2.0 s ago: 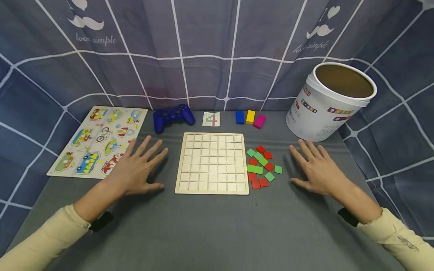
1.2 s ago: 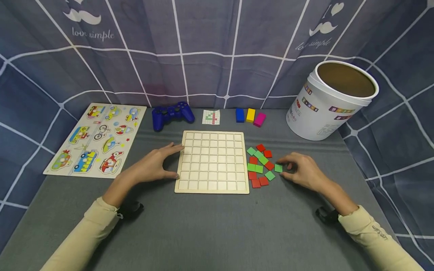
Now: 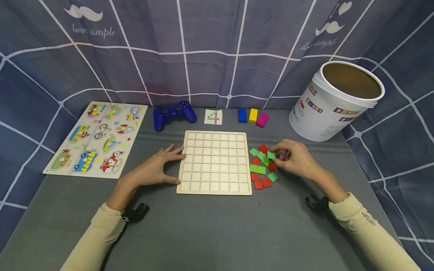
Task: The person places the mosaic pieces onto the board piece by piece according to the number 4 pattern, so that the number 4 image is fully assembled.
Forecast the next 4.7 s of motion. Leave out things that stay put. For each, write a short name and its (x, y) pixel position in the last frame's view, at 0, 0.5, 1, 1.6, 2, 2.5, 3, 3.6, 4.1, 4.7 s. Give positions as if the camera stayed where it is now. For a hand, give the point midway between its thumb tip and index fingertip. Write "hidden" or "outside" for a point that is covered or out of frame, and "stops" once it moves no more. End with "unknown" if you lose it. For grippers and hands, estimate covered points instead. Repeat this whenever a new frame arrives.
green square mosaic tile: (271, 155) (254, 144) (238, 138) (225, 136) stops
green square mosaic tile: (254, 152) (254, 152) (254, 152) (254, 152) (254, 152) (254, 152) (254, 152) (252, 150) (252, 150) (242, 143)
right hand: (272, 157) (254, 146) (238, 139) (224, 136) (223, 138) (223, 136) (247, 143) (251, 151) (252, 150) (241, 145)

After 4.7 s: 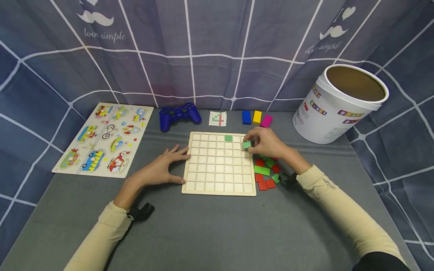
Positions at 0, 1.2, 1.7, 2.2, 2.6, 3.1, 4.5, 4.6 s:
green square mosaic tile: (247, 145) (220, 145) stops
right hand: (246, 146) (218, 146) (223, 142) (246, 148) (263, 158) (271, 165) (267, 161) (263, 160)

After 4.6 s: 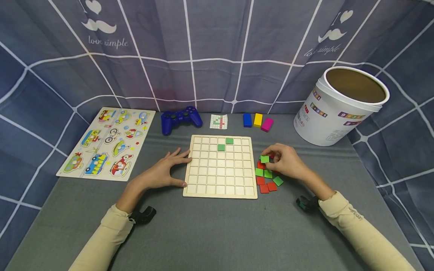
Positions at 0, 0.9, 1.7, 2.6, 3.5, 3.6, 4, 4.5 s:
lime green square mosaic tile: (265, 159) (228, 155) (213, 154) stops
right hand: (264, 162) (227, 157) (210, 156) (237, 157) (268, 175) (268, 176) (268, 177) (262, 173)

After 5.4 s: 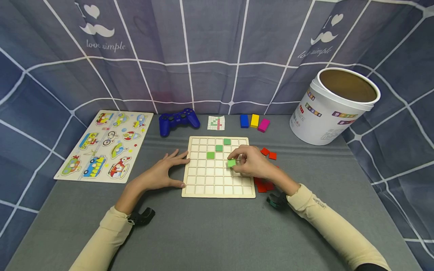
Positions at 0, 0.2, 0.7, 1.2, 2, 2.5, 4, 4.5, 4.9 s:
lime green square mosaic tile: (231, 163) (226, 163) (214, 163) (205, 163) stops
green square mosaic tile: (261, 157) (261, 157) (261, 157) (261, 157) (261, 157) hidden (261, 158) (258, 156) (244, 159)
right hand: (230, 165) (225, 164) (212, 165) (202, 165) (198, 164) (223, 154) (260, 160) (256, 158) (242, 161)

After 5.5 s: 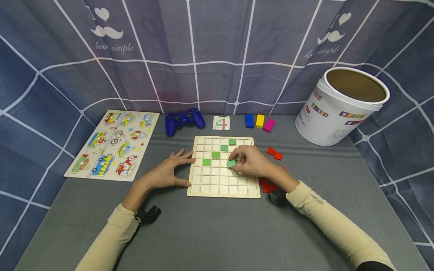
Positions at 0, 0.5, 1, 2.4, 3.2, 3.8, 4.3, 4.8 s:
green square mosaic tile: (231, 163) (216, 168) (207, 171) stops
lime green square mosaic tile: (262, 172) (262, 172) (262, 172) hidden (262, 172) (270, 173) (270, 170) (250, 170)
right hand: (230, 165) (213, 171) (204, 173) (236, 166) (265, 173) (271, 175) (270, 174) (250, 173)

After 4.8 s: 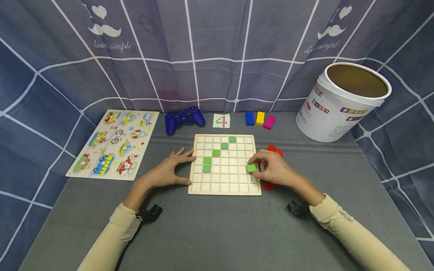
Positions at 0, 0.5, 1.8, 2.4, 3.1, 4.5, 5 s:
lime green square mosaic tile: (251, 168) (232, 169) (216, 169) stops
green square mosaic tile: (282, 178) (282, 178) (282, 178) (282, 178) (282, 177) (248, 165) (233, 167)
right hand: (250, 170) (231, 171) (215, 170) (255, 164) (281, 178) (248, 168) (233, 168)

